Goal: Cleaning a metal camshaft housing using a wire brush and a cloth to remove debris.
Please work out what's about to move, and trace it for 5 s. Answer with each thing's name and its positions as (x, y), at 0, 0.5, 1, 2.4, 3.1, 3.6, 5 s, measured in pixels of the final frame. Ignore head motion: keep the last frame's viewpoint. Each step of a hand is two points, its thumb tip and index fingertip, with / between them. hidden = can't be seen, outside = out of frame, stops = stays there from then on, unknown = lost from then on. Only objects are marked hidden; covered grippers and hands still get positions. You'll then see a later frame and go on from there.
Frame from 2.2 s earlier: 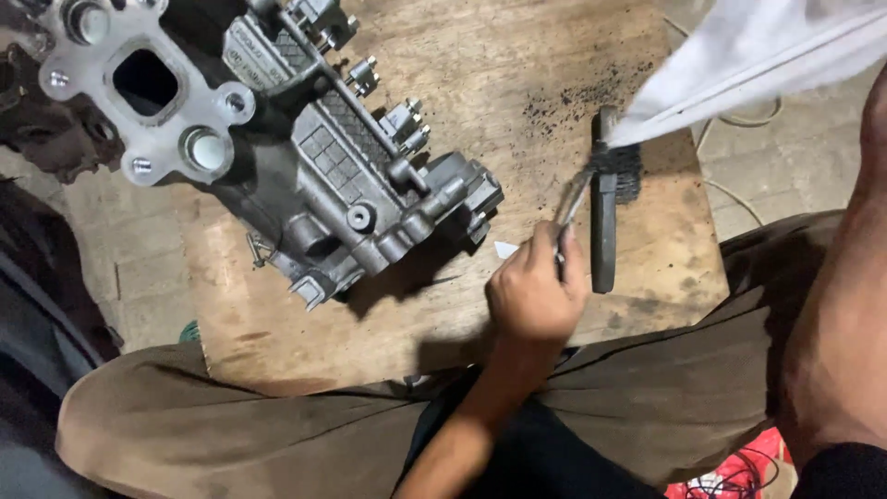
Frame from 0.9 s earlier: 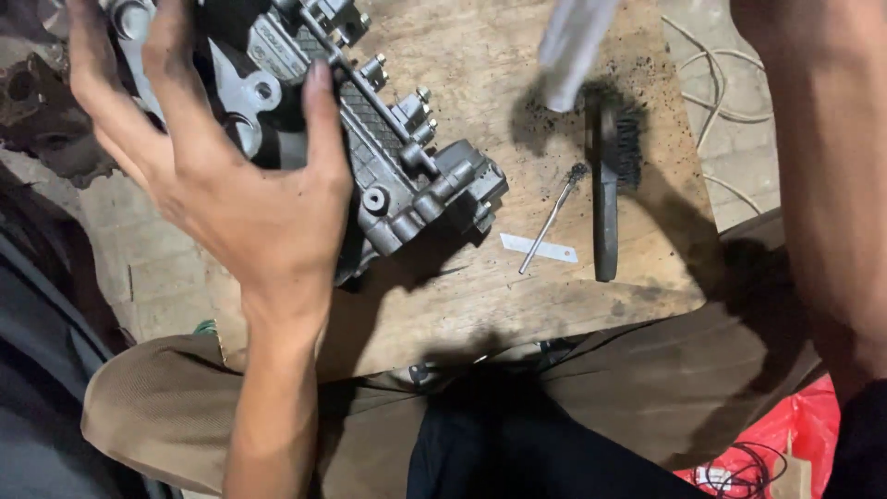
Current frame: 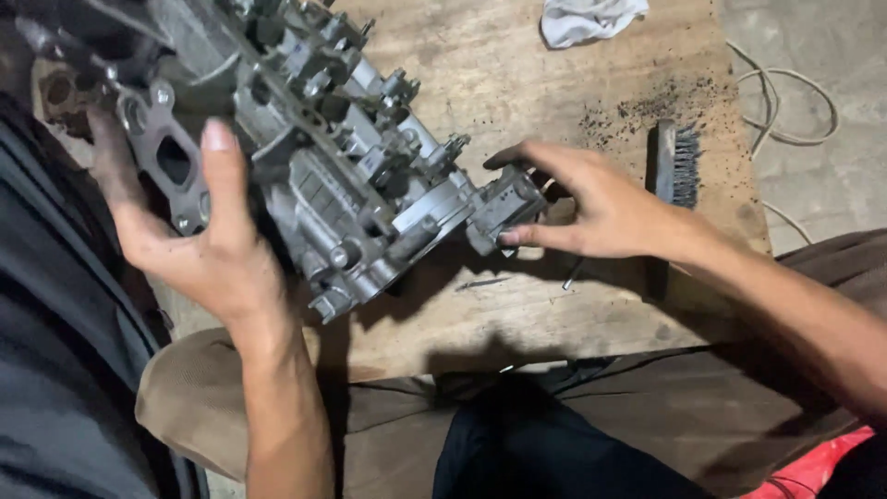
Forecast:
metal camshaft housing: (298, 146) (302, 152) (290, 159) (279, 153) (277, 153) (269, 165) (276, 176)
left hand: (221, 134)/(105, 110) (218, 142)/(106, 111) (184, 207)/(92, 157) (202, 188)/(100, 146) (197, 194)/(100, 151) (187, 217)/(99, 169) (190, 228)/(99, 177)
right hand: (511, 242)/(499, 162) (534, 240)/(538, 236) (519, 259)/(523, 250) (454, 176)/(462, 144) (448, 169)/(466, 158) (448, 119)/(458, 130) (480, 181)/(468, 158)

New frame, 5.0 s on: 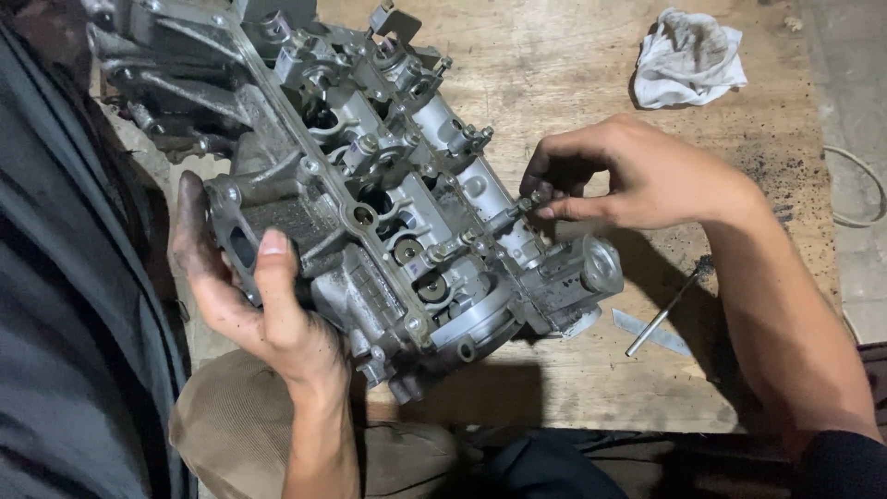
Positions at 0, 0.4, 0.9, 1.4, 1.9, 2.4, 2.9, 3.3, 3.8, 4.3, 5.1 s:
metal camshaft housing: (353, 194) (351, 208) (344, 210) (351, 207) (350, 208) stops
left hand: (275, 246)/(192, 185) (263, 271)/(183, 201) (251, 278)/(183, 204) (260, 269)/(188, 197) (259, 269)/(189, 197) (259, 270)/(187, 197) (256, 270)/(185, 196) (256, 265)/(178, 193) stops
right hand: (555, 219)/(546, 194) (541, 219)/(550, 207) (540, 216)/(545, 193) (535, 207)/(555, 216) (534, 211)/(561, 216) (529, 208)/(548, 211) (527, 201)/(549, 224) (527, 203)/(546, 214) (529, 200)/(550, 216) (519, 209)/(549, 211) (504, 209)/(539, 229)

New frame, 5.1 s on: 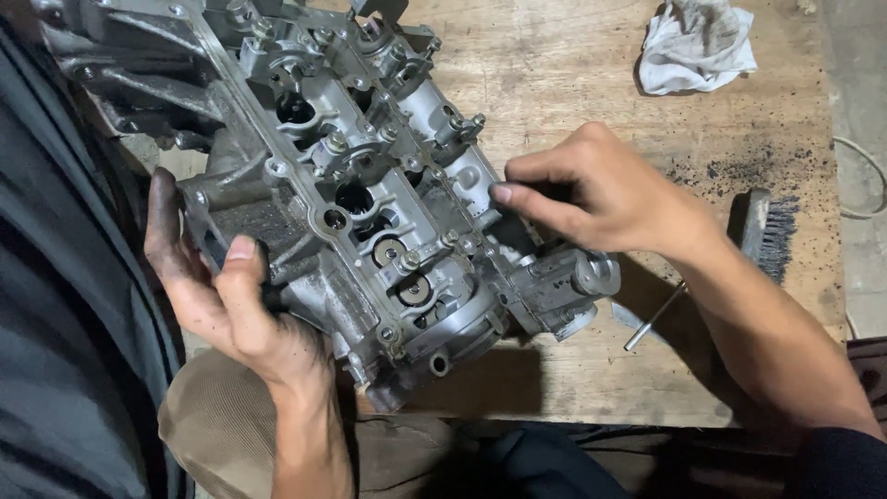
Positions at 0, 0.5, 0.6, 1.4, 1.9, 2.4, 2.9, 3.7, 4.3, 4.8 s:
metal camshaft housing: (342, 194) (343, 196) (344, 197) (347, 198) (371, 184) (418, 182) (419, 193) (407, 190) (401, 183) (375, 162)
left hand: (247, 255)/(163, 180) (249, 257)/(165, 183) (248, 258)/(165, 185) (249, 258)/(166, 184) (291, 218)/(182, 154) (377, 145)/(273, 103) (321, 192)/(235, 118) (388, 233)/(231, 132) (376, 239)/(218, 136) (353, 239)/(223, 145)
right hand: (506, 203)/(542, 224) (505, 210)/(539, 220) (505, 205)/(528, 223) (503, 205)/(539, 228) (531, 203)/(558, 221) (562, 182)/(559, 195) (551, 192)/(545, 176) (616, 354)/(619, 364) (375, 286)/(372, 238) (370, 287)/(356, 256)

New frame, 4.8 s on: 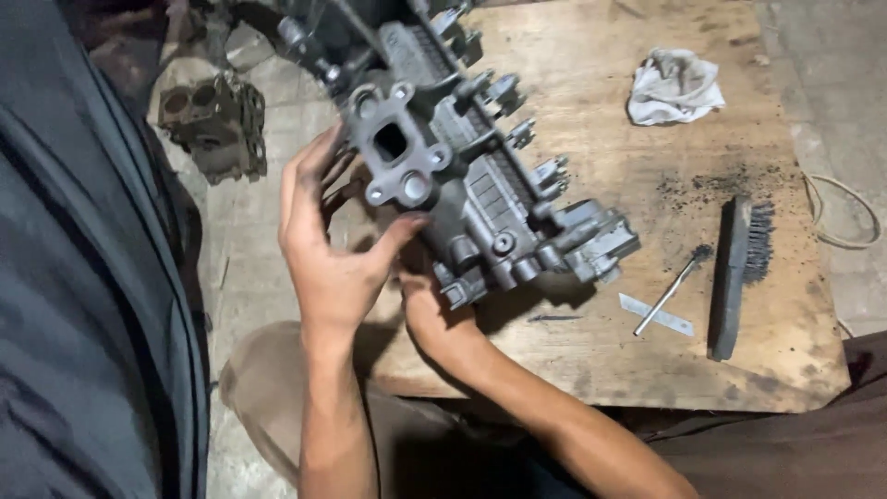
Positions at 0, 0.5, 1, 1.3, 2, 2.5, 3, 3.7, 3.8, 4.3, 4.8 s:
metal camshaft housing: (457, 152) (444, 137) (436, 148) (439, 147) (410, 160) (405, 170) (408, 167) (422, 156) stops
long steel bolt: hidden hidden (657, 281) (648, 224) (661, 223) (624, 214) (601, 220) (650, 170) (643, 192) (568, 235) hidden
short steel bolt: hidden hidden hidden (694, 210) (705, 208) (660, 202) (663, 186) (671, 156) stops
left hand: (430, 218)/(343, 131) (381, 181)/(311, 117) (371, 159)/(308, 92) (382, 189)/(351, 152) (367, 228)/(305, 156) (336, 221)/(295, 151) (327, 223)/(320, 175) (349, 213)/(322, 144) (343, 213)/(315, 144) (347, 211)/(323, 139) (350, 210)/(327, 129)
right hand: (410, 285)/(398, 257) (415, 361)/(411, 350) (688, 298)/(680, 270) (671, 242)/(670, 196) (692, 236)/(689, 198) (645, 225)/(636, 206) (627, 231)/(623, 194) (671, 183)/(683, 160) (669, 200)/(684, 180) (588, 243)/(600, 233) (634, 201)/(633, 159)

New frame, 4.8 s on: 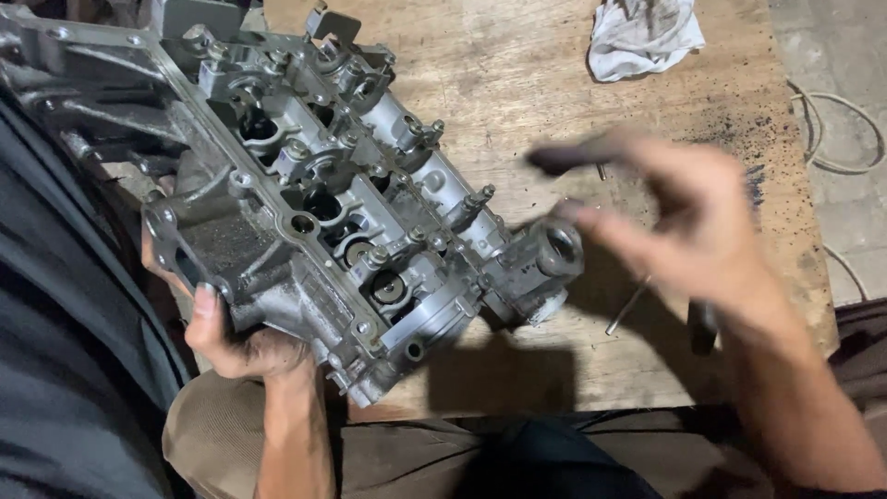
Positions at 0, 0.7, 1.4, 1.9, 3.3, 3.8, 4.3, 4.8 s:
short steel bolt: (601, 172) (601, 172) (601, 172) (601, 172) (601, 172) (597, 158) (586, 154) (545, 225)
left hand: (210, 301)/(173, 201) (205, 307)/(166, 218) (201, 311)/(162, 215) (204, 303)/(158, 216) (177, 309)/(171, 227) (178, 314)/(182, 236) (179, 309)/(168, 217) (190, 306)/(168, 213)
right hand: (567, 220)/(558, 170) (632, 218)/(612, 176) (560, 197)/(559, 184) (614, 167)/(619, 148) (666, 175)/(654, 145) (609, 142)/(606, 123) (591, 163)/(593, 132) (553, 230)/(563, 192)

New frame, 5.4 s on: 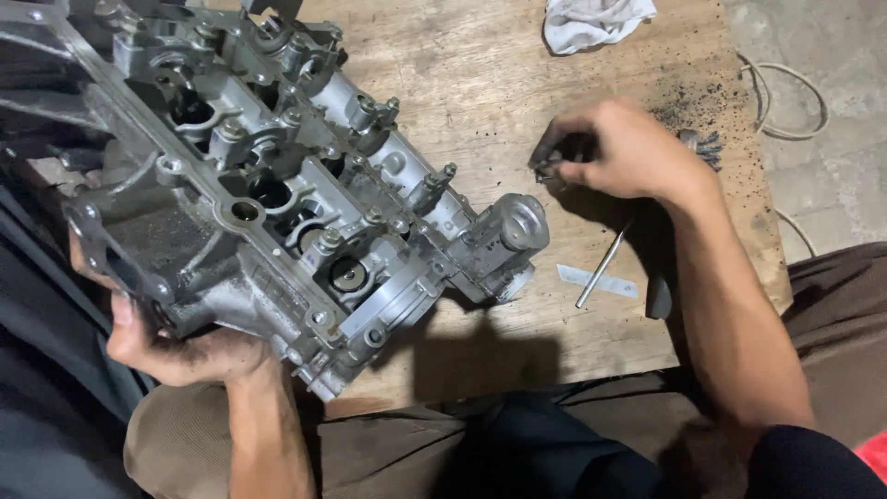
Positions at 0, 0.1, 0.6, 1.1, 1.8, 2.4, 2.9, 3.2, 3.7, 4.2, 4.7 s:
metal camshaft housing: (263, 183) (262, 182) (260, 185) (260, 184) (264, 181) (269, 178) (266, 191) (268, 197) (259, 202) (263, 195) (267, 192)
short steel bolt: (547, 175) (547, 175) (546, 173) (541, 170) (536, 143) (407, 319) (268, 402) (207, 452) (222, 442) (234, 434) hidden
left hand: (121, 305)/(121, 220) (119, 307)/(121, 228) (122, 309)/(134, 241) (120, 302)/(117, 216) (128, 301)/(123, 216) (149, 280)/(119, 191) (153, 284)/(104, 202) (152, 287)/(109, 202) (158, 284)/(102, 207) (153, 289)/(110, 201) (158, 286)/(116, 202)
right hand: (568, 174)/(554, 141) (563, 168)/(546, 139) (571, 188)/(554, 137) (570, 186)/(561, 128) (555, 165)/(552, 145) (467, 289)/(501, 257) (424, 301)/(462, 280) (404, 291)/(442, 276) (347, 289)/(357, 266) (402, 333)/(415, 324) (513, 222)/(527, 192)

